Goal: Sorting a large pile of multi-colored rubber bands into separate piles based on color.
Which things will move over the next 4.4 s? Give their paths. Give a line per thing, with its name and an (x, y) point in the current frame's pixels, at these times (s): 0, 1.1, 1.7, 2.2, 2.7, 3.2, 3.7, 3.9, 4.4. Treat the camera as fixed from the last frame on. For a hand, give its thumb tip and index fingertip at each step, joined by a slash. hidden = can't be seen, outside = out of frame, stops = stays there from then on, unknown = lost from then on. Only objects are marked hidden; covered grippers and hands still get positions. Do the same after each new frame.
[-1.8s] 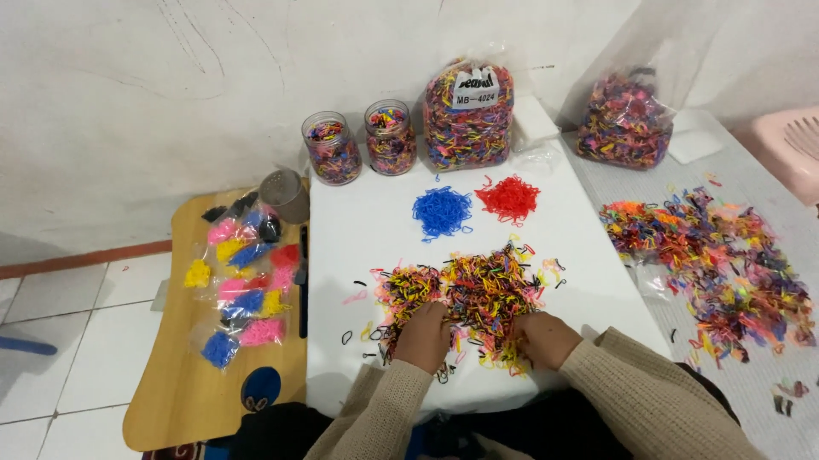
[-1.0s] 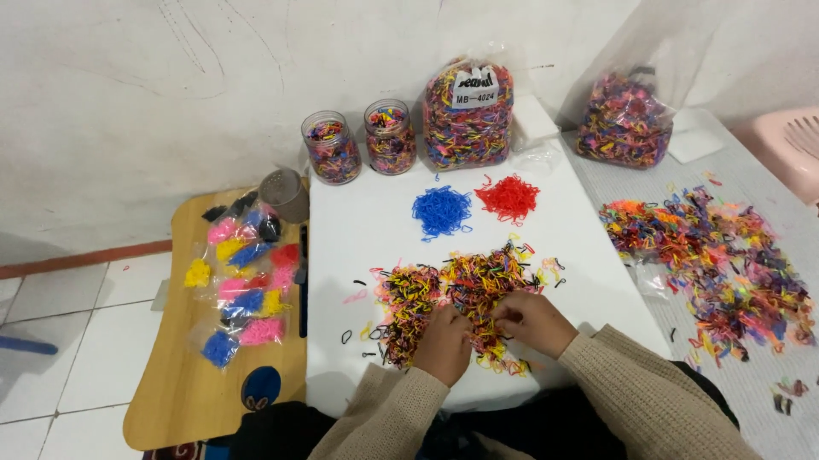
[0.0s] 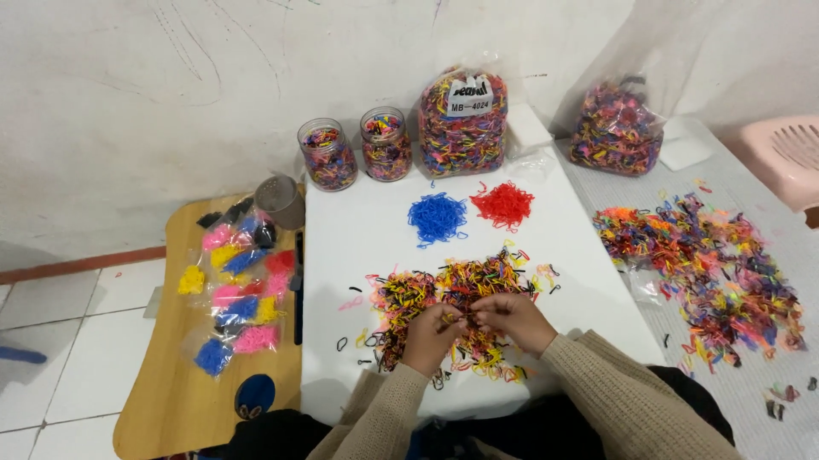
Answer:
left hand: (465, 323)/(461, 316) (439, 320)/(444, 314) (478, 341)/(478, 324) (448, 330)/(446, 328) (468, 324)/(472, 316) (453, 313)/(453, 307) (424, 327)/(429, 323) (401, 314)/(399, 300) (418, 304)/(416, 297)
right hand: (482, 318)/(474, 311) (491, 278)/(488, 270) (499, 303)/(493, 299) (495, 314)/(491, 315) (476, 322)/(474, 323) (474, 307)/(473, 312) (481, 288)/(469, 283) (462, 290)/(450, 282) (469, 299)/(461, 299)

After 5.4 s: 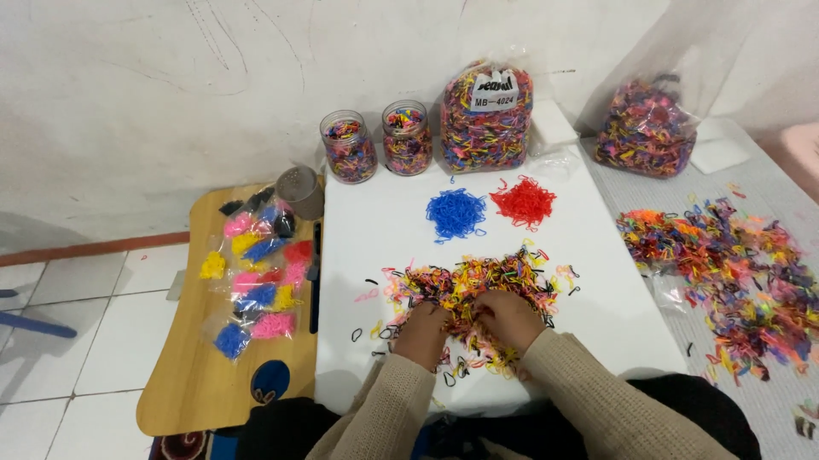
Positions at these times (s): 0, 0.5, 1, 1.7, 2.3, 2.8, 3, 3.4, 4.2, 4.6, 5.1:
left hand: (443, 333)/(448, 315) (429, 312)/(438, 301) (430, 320)/(434, 318) (438, 332)/(436, 323) (462, 311)/(458, 301) (438, 311)/(438, 298) (451, 309)/(449, 300) (456, 312)/(457, 307) (456, 314)/(456, 304) (452, 309)/(450, 301) (462, 312)/(461, 307)
right hand: (483, 317)/(477, 309) (493, 301)/(484, 291) (473, 310)/(467, 303) (460, 319)/(456, 315) (463, 317)/(460, 307) (469, 311)/(464, 304) (466, 315)/(463, 307) (461, 322)/(460, 312) (462, 323)/(460, 311) (473, 311)/(462, 301) (478, 306)/(467, 295)

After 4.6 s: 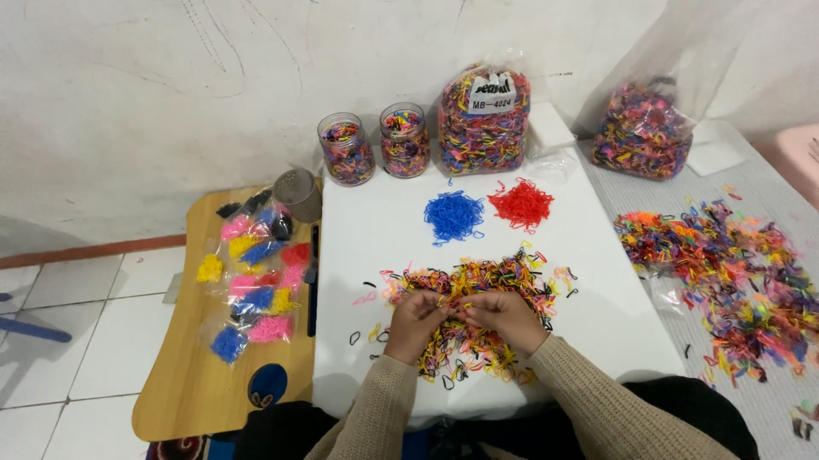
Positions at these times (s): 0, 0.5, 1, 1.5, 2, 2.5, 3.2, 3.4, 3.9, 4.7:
small tangle of red and orange rubber bands: (457, 305) (463, 304) (466, 307) (465, 298) (456, 307) (454, 313) (535, 192) (522, 202) stops
left hand: (449, 310)/(448, 301) (460, 313)/(459, 308) (478, 325)/(466, 307) (455, 310)/(455, 301) (458, 313)/(454, 302) (453, 316)/(451, 314) (425, 342)/(415, 322) (410, 350)/(402, 324) (421, 359)/(411, 317) (429, 321)/(430, 301)
right hand: (471, 312)/(460, 302) (476, 307)/(465, 296) (468, 311)/(464, 301) (477, 294)/(473, 294) (466, 314)/(459, 300) (465, 317)/(459, 313) (495, 255)/(488, 246) (505, 240)/(498, 229) (488, 329)/(479, 318) (470, 317)/(467, 312)

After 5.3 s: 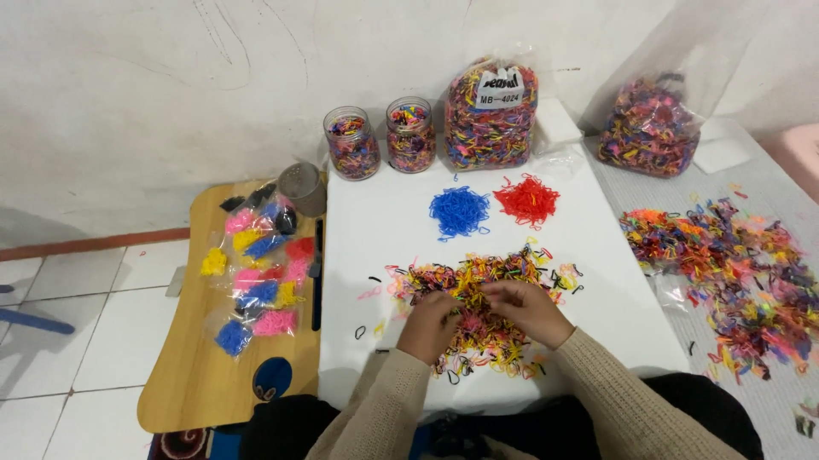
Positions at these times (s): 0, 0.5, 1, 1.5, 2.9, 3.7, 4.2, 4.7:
few yellow rubber bands: hidden hidden hidden hidden hidden (501, 329) (465, 304) (431, 270)
left hand: (456, 318)/(462, 306) (455, 316)/(456, 308) (424, 293)/(397, 275) (446, 329)/(431, 300) (483, 344)/(484, 332) (496, 341)/(499, 320) (458, 308)/(461, 300) (387, 222)/(378, 210)
right hand: (492, 306)/(483, 291) (497, 306)/(507, 284) (523, 257)/(548, 239) (471, 320)/(478, 289) (515, 343)/(510, 341) (503, 332)/(492, 328) (501, 324)/(484, 305) (489, 316)/(476, 306)

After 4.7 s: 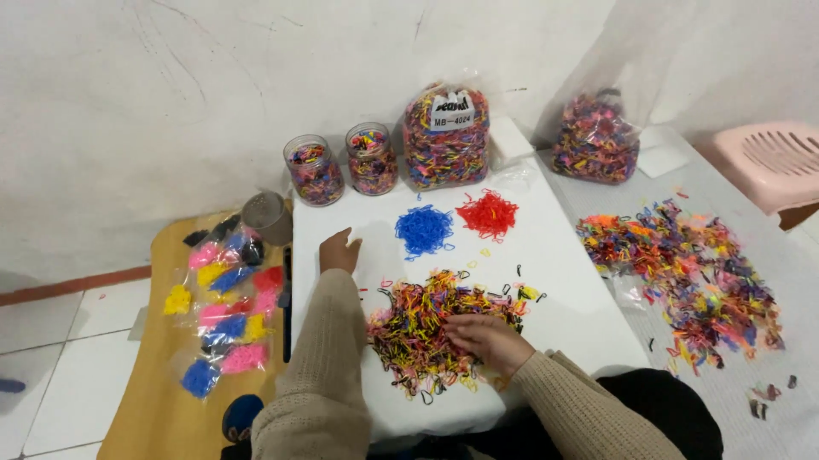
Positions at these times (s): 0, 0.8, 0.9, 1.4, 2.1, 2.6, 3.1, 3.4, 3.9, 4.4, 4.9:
pile of mixed-color rubber bands: (435, 328) (455, 336) (451, 338) (440, 339) (441, 328) stops
few yellow rubber bands: (399, 289) (353, 245) stops
small bunch of yellow rubber bands: hidden hidden hidden hidden hidden hidden hidden (473, 326) (461, 331) (453, 329) (449, 329)
left hand: (358, 242)/(349, 230) (433, 321)/(416, 295) (431, 331)/(417, 301) (402, 344)/(390, 321) (437, 316)/(445, 309) (403, 318)/(406, 306) (446, 347)/(451, 336) (450, 342)/(454, 333) (450, 332)/(448, 330) (433, 330)/(432, 317) (427, 332)/(436, 319)
right hand: (461, 331)/(449, 321) (488, 274)/(490, 259) (482, 277)/(480, 256) (469, 280)/(464, 272) (449, 313)/(447, 309) (491, 341)/(489, 335) (484, 368)/(476, 329) (476, 340)/(473, 329) (463, 344)/(467, 329) (472, 332)/(474, 327) (469, 329)/(469, 323)

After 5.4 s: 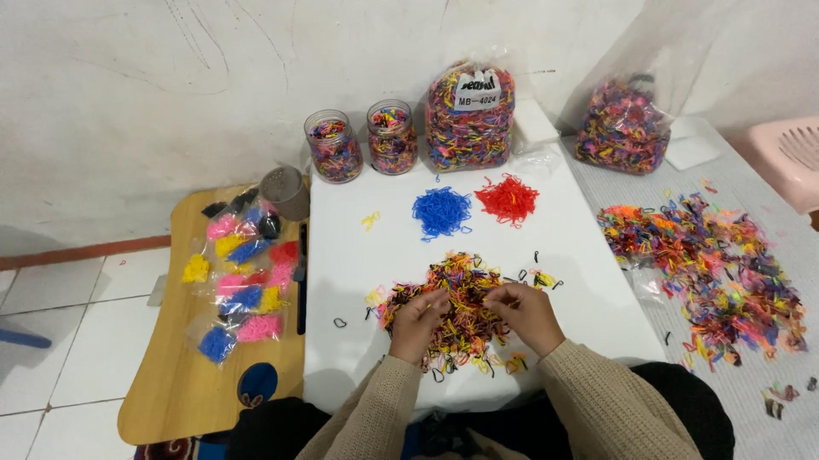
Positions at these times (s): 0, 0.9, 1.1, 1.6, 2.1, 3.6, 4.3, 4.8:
small bunch of yellow rubber bands: (442, 307) (468, 304) (465, 308) (447, 317) (448, 324) (375, 227) stops
left hand: (437, 306)/(443, 291) (448, 304)/(460, 294) (459, 307)/(465, 302) (440, 299)/(443, 296) (443, 301)/(456, 299) (445, 328)/(450, 319) (463, 314)/(468, 300) (451, 308)/(449, 301)
right hand: (489, 306)/(488, 301) (476, 309)/(474, 309) (471, 313)/(468, 311) (476, 308)/(470, 309) (467, 319)/(457, 299) (478, 307)/(480, 297) (477, 311)/(471, 300) (481, 305)/(473, 293)

